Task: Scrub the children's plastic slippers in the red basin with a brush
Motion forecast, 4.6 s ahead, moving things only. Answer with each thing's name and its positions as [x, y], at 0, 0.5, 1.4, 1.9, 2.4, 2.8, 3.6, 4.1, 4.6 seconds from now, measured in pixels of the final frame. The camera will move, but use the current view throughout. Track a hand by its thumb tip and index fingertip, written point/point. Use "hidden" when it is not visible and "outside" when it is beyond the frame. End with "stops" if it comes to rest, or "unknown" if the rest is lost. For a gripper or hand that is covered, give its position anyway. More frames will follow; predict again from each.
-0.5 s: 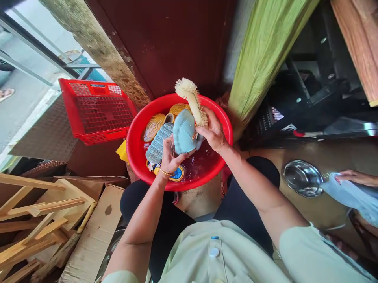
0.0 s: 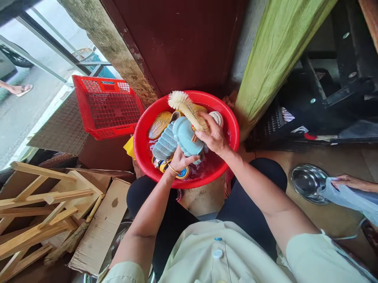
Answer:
light blue child's slipper: [188, 137] [182, 136] [172, 134] [182, 138] [181, 138] [185, 142] [183, 142] [184, 145] hidden
scrub brush with cream bristles and blue handle: [192, 116] [180, 132] [194, 120] [197, 124] [195, 130] [195, 133] [195, 132] [195, 134] [198, 157]
right hand: [197, 131]/[196, 112] [193, 140]/[182, 131] [201, 128]/[192, 118] [201, 131]/[196, 121] [198, 135]/[194, 124] [197, 137]/[193, 126] [198, 139]/[191, 130] [197, 135]/[192, 126] [197, 160]/[189, 152]

